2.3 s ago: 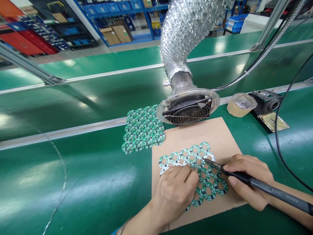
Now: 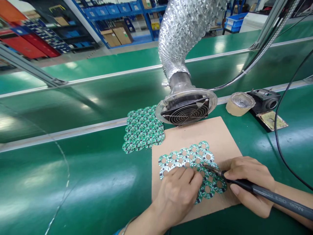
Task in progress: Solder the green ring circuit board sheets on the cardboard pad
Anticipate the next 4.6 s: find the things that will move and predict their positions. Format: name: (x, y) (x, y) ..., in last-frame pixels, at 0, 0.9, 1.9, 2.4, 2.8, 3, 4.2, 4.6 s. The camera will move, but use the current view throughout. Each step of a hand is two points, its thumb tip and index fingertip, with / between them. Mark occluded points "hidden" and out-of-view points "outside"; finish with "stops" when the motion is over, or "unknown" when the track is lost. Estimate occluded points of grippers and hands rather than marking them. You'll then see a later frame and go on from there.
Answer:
black soldering iron: (258, 190) (270, 194) (265, 211) (266, 211) (269, 212) (269, 212) (268, 215) (279, 209)
left hand: (195, 176)/(197, 183) (195, 184)/(203, 175) (197, 184)/(203, 179) (199, 186)/(204, 182) (200, 186)/(206, 181) (200, 187)/(206, 183) (203, 187)/(208, 182) (202, 195)/(202, 201)
right hand: (236, 187)/(227, 182) (247, 189)/(240, 182) (242, 200)/(233, 193) (244, 204)/(235, 196) (249, 205)/(238, 200) (249, 205)/(238, 200) (248, 210)/(237, 202) (259, 206)/(250, 199)

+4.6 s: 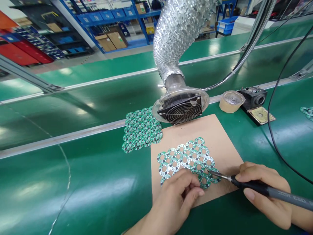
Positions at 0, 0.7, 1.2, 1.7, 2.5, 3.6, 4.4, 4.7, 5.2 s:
black soldering iron: (265, 190) (265, 210) (263, 216) (264, 216) (266, 216) (267, 217) (239, 215) (232, 220) (239, 217)
silver solder wire: (69, 175) (71, 175) (71, 177) (71, 178) (70, 179) (73, 176) (66, 177) (61, 182) (55, 185)
left hand: (199, 187)/(199, 191) (197, 188)/(202, 190) (198, 187)/(204, 189) (201, 187)/(206, 188) (204, 188)/(208, 189) (204, 191)/(209, 190) (199, 212)/(193, 214) (204, 221)/(197, 223) (188, 215)/(184, 230)
right hand: (249, 191)/(240, 184) (246, 206)/(235, 197) (246, 209)/(235, 203) (247, 210)/(237, 205) (251, 210)/(240, 207) (253, 214)/(240, 209) (222, 209)/(216, 206) (218, 213)/(211, 216) (224, 205)/(215, 207)

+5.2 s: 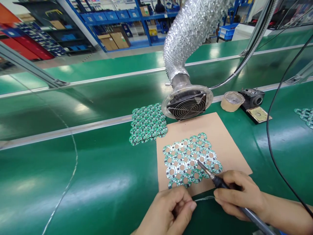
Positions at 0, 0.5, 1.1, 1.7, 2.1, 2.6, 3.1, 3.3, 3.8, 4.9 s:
black soldering iron: (239, 202) (254, 206) (254, 206) (255, 206) (256, 207) (255, 206) (255, 206) (255, 206) (255, 208) (250, 208)
silver solder wire: (76, 166) (75, 170) (76, 169) (79, 170) (81, 168) (80, 169) (80, 170) (80, 170) (80, 170) (86, 168)
left hand: (192, 201)/(188, 214) (189, 192)/(187, 204) (192, 191)/(188, 203) (192, 192)/(189, 207) (194, 189)/(191, 204) (192, 190)/(190, 204) (193, 190)/(192, 202) (193, 191)/(191, 204) (193, 191)/(192, 203) (196, 182)/(196, 191)
right hand: (224, 193)/(217, 193) (239, 203)/(230, 198) (239, 204)/(230, 198) (241, 202)/(231, 198) (240, 205)/(230, 198) (239, 205)/(229, 197) (238, 203)/(228, 196) (239, 205)/(229, 198) (237, 206)/(228, 200) (233, 201)/(224, 196)

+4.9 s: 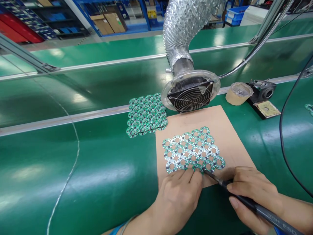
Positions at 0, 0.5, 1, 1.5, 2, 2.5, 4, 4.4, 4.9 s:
black soldering iron: (255, 208) (253, 207) (247, 204) (248, 188) (250, 185) (249, 185) (252, 188) stops
silver solder wire: (76, 162) (77, 163) (75, 164) (75, 162) (71, 156) (73, 157) (76, 155) (78, 153) (79, 151)
left hand: (197, 177)/(196, 186) (196, 173)/(195, 184) (203, 189)/(202, 197) (190, 184)/(187, 198) (182, 180)/(179, 194) (184, 180)/(180, 195) (191, 173)/(185, 184) (190, 173)/(185, 183) (191, 171)/(186, 182)
right hand: (236, 198)/(228, 194) (232, 196)/(225, 191) (231, 194)/(220, 191) (228, 176)/(221, 175) (231, 180)/(225, 174) stops

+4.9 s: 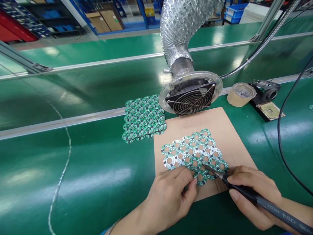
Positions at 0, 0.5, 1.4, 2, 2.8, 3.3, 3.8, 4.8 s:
black soldering iron: (257, 199) (256, 199) (253, 196) (250, 194) (256, 181) (248, 167) (245, 168) (245, 169)
silver solder wire: (67, 163) (67, 163) (66, 164) (65, 166) (62, 169) (64, 166) (67, 162) (67, 161)
left hand: (192, 179)/(187, 191) (192, 177)/(187, 189) (190, 174)/(187, 182) (190, 169)/(187, 178) (186, 161)/(189, 163) (184, 166)/(186, 166) (185, 169)/(188, 171) (186, 166)/(190, 165)
right hand: (235, 191)/(230, 184) (236, 189)/(230, 183) (231, 188)/(226, 180) (229, 185)/(224, 175) (235, 174)/(232, 166) (228, 165)/(224, 158) (227, 168)/(221, 161) (227, 168)/(221, 162)

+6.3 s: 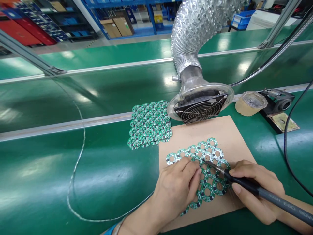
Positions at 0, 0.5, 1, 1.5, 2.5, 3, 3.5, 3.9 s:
black soldering iron: (259, 191) (259, 192) (255, 196) (251, 194) (251, 166) (247, 168) stops
left hand: (198, 171)/(200, 170) (197, 171)/(199, 171) (195, 170)/(198, 168) (195, 166)/(197, 165) (186, 162)/(189, 162) (188, 165)/(192, 163) stops
right hand: (238, 185)/(233, 176) (238, 187)/(232, 179) (233, 188)/(227, 180) (230, 186)/(225, 177) (229, 163)/(225, 157) (227, 167)/(221, 160) stops

